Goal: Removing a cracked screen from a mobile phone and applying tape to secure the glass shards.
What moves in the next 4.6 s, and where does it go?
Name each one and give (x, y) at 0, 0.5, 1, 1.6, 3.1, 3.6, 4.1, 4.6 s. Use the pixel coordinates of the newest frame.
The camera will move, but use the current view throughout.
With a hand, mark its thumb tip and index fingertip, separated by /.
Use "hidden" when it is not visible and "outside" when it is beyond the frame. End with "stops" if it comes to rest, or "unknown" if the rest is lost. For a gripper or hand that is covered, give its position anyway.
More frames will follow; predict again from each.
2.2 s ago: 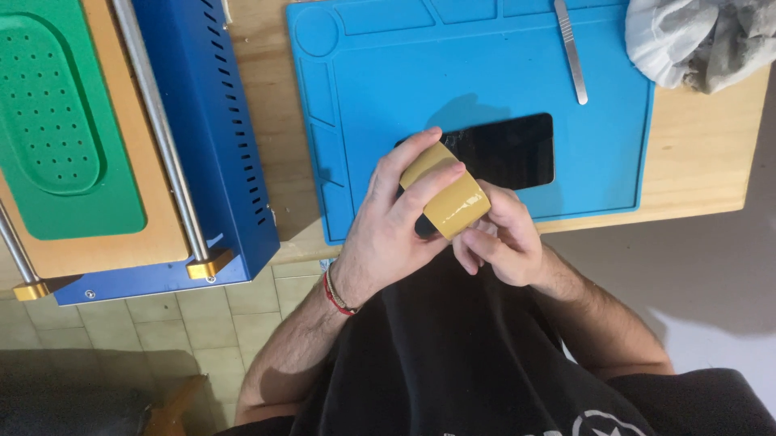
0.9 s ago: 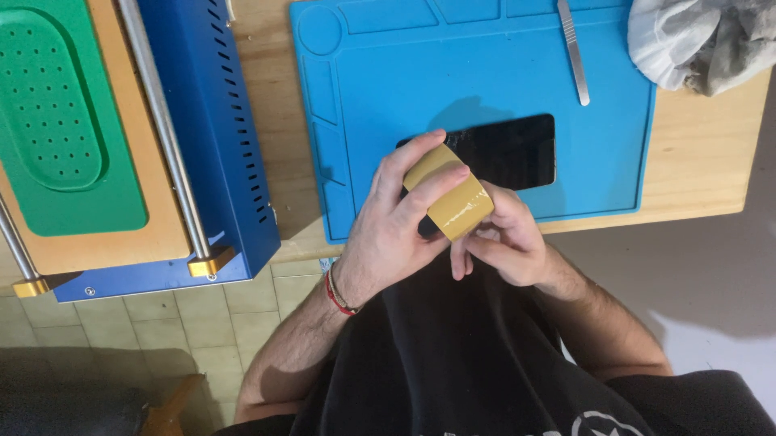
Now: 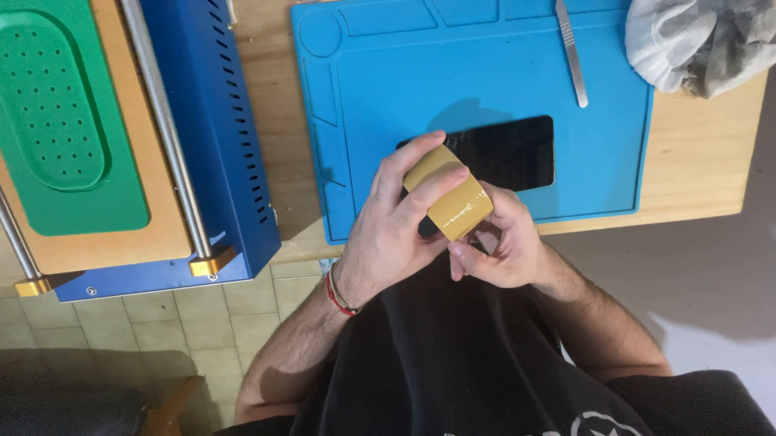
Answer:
roll of brown packing tape: (449, 195) (448, 195) (449, 194) (450, 195) (448, 193) (447, 193) (445, 196) (474, 193)
left hand: (470, 217)/(462, 171) (472, 217)/(464, 172) (472, 219)/(463, 171) (471, 218)/(465, 173) (473, 222)/(464, 169) (470, 221)/(462, 171) (458, 257)/(400, 131) (443, 221)/(432, 215)
right hand: (451, 245)/(445, 206) (456, 240)/(445, 192) (463, 234)/(445, 203) (475, 224)/(447, 210) (481, 222)/(448, 204) (487, 222)/(448, 208) (462, 251)/(444, 246) (472, 229)/(467, 229)

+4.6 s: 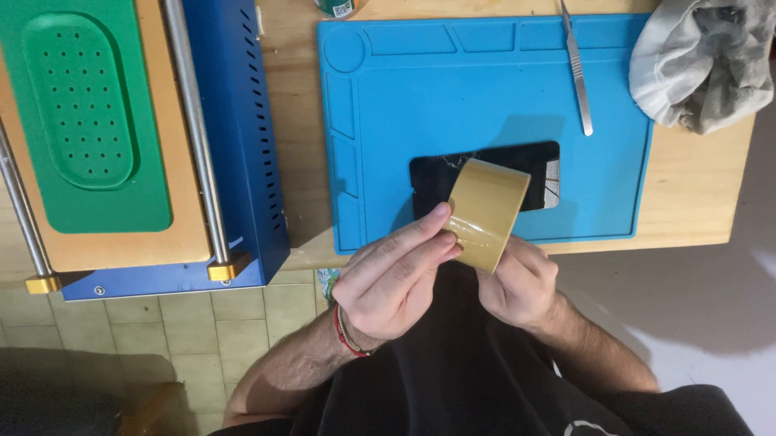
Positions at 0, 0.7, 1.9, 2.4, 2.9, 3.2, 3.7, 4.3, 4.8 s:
roll of brown packing tape: (486, 214) (474, 224) (522, 249) (568, 262) (669, 211) (663, 184) (647, 185) (642, 186) (638, 186)
left hand: (459, 241)/(450, 235) (446, 245)/(444, 253) (478, 260)/(480, 264) (428, 286)/(422, 292) (373, 217)/(367, 223) (386, 216)/(381, 217) (389, 216)/(383, 215) stops
right hand: (479, 248)/(474, 247) (467, 259)/(474, 274) (520, 308)/(553, 276) (557, 312)/(588, 286) (668, 278)/(692, 216) (653, 233)/(678, 182) (635, 226)/(683, 185) (627, 224)/(643, 170) (622, 223)/(659, 181)

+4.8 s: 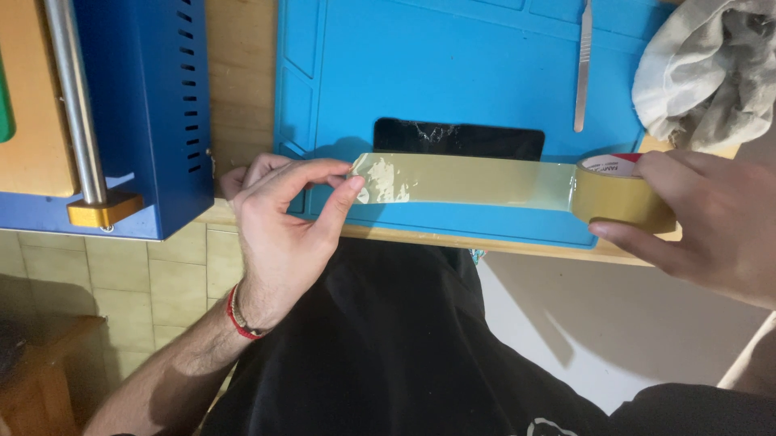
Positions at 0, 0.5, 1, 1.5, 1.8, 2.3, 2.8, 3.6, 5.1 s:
metal scalpel: (583, 57) (583, 57) (583, 57) (583, 57) (583, 57) (583, 57) (583, 57) (593, 48) (692, 25)
left hand: (361, 178)/(351, 173) (363, 180)/(353, 173) (360, 184)/(347, 172) (352, 186)/(336, 170) (389, 257)/(367, 201) (422, 250)/(424, 165) (429, 272)/(396, 163) (540, 294)/(582, 197) (531, 279)/(576, 209)
right hand: (602, 230)/(649, 193) (597, 226)/(638, 190) (582, 221)/(602, 167) (568, 238)/(609, 167) (619, 323)/(713, 231) (391, 285)/(428, 169) (455, 243)/(536, 163) (587, 69)/(619, 67) (685, 3)/(662, 47)

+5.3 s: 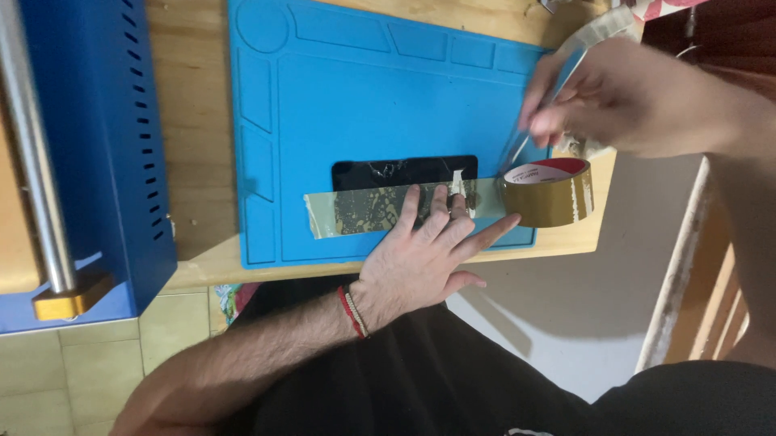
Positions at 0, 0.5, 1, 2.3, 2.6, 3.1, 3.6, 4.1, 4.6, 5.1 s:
roll of brown packing tape: (547, 193) (547, 193) (557, 185) (479, 271) (516, 238) (540, 189) (576, 184) (600, 175) (570, 168) (535, 164)
metal scalpel: (546, 107) (495, 154) (525, 85) (487, 74) stops
left hand: (488, 283)/(513, 218) (481, 285)/(515, 217) (495, 284)/(541, 221) (458, 277)/(457, 274) (337, 229)/(338, 223) (306, 209)/(303, 199) (341, 197)/(297, 197) (339, 180)/(331, 169) (327, 186)/(317, 188) (310, 192)/(304, 196)
right hand: (535, 120)/(551, 154) (486, 172)/(502, 181) (518, 84)/(517, 96) (447, 316)/(477, 296) (503, 265)/(531, 259) (508, 209)/(566, 216) (531, 222)/(608, 244) (548, 222)/(621, 233) (557, 193)/(544, 150) (527, 163)/(569, 172)

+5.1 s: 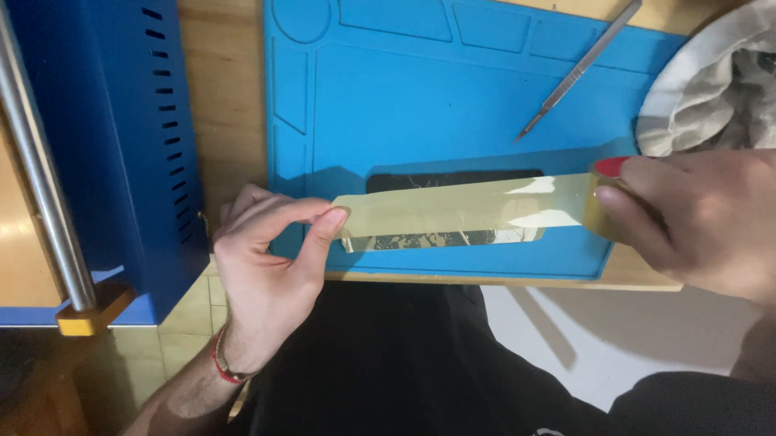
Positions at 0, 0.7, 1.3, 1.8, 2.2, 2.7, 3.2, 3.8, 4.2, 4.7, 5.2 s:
roll of brown packing tape: (621, 197) (602, 195) (599, 192) (595, 194) (586, 196) (573, 189) (596, 191) (626, 194) stops
metal scalpel: (580, 69) (580, 69) (580, 69) (580, 69) (580, 69) (580, 69) (580, 69) (580, 69) (580, 69) (580, 69) (600, 59)
left hand: (341, 209)/(334, 212) (355, 209)/(348, 213) (353, 207)/(346, 212) (355, 208)/(348, 210) (357, 211)/(348, 214) (354, 211)/(342, 215) (351, 219)/(329, 227) (473, 327)/(428, 221) (435, 321)/(379, 184) (489, 322)/(462, 229) (555, 308)/(587, 239)
right hand: (609, 192)/(667, 211) (594, 185)/(649, 207) (592, 180)/(651, 205) (589, 179)/(640, 201) (579, 179)/(632, 199) (574, 179)/(611, 194) (556, 171)/(611, 216) (400, 390)/(412, 249) (441, 277)/(497, 161) (774, 214)/(762, 263) (578, 74)/(611, 91)

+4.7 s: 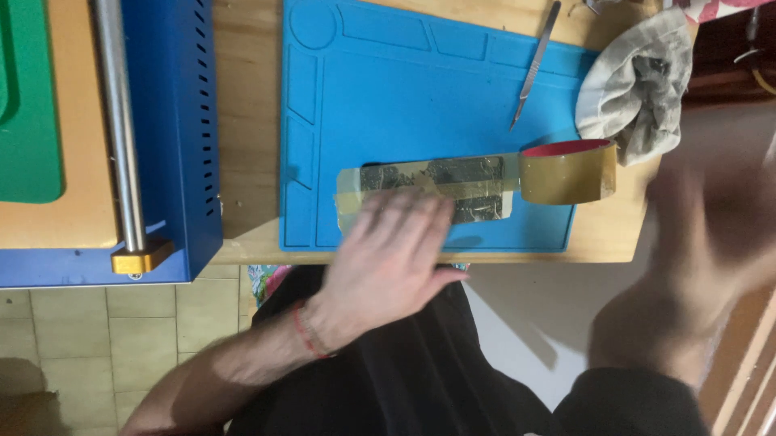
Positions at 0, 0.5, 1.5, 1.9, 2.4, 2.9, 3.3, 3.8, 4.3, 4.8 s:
roll of brown packing tape: (567, 171) (567, 171) (567, 171) (567, 171) (580, 181) (580, 168) (611, 155) (611, 124) stops
metal scalpel: (536, 65) (534, 66) (545, 118) (532, 134) (520, 123) (601, 107) (670, 189) (616, 258) (535, 208) (511, 207)
black phone with cracked screen: (432, 193) (432, 193) (432, 193) (432, 193) (432, 193) (432, 193) (430, 198) (406, 197) (416, 191) (417, 190)
left hand: (474, 278)/(444, 199) (527, 274)/(543, 200) (533, 276)/(555, 203) (526, 279)/(555, 204) (524, 281)/(565, 221) (547, 282)/(587, 208) (512, 278)/(532, 192) (474, 232)/(479, 182) (492, 195)/(488, 167) (485, 199)/(486, 165)
right hand: (664, 153)/(663, 188) (519, 79)/(545, 91) (526, 130)/(559, 158) (520, 141)/(528, 160) (509, 129)/(515, 147) (611, 125)/(613, 132) (599, 207)/(657, 208) (641, 270)/(606, 236) (533, 198)/(533, 202) (507, 196)/(503, 187)

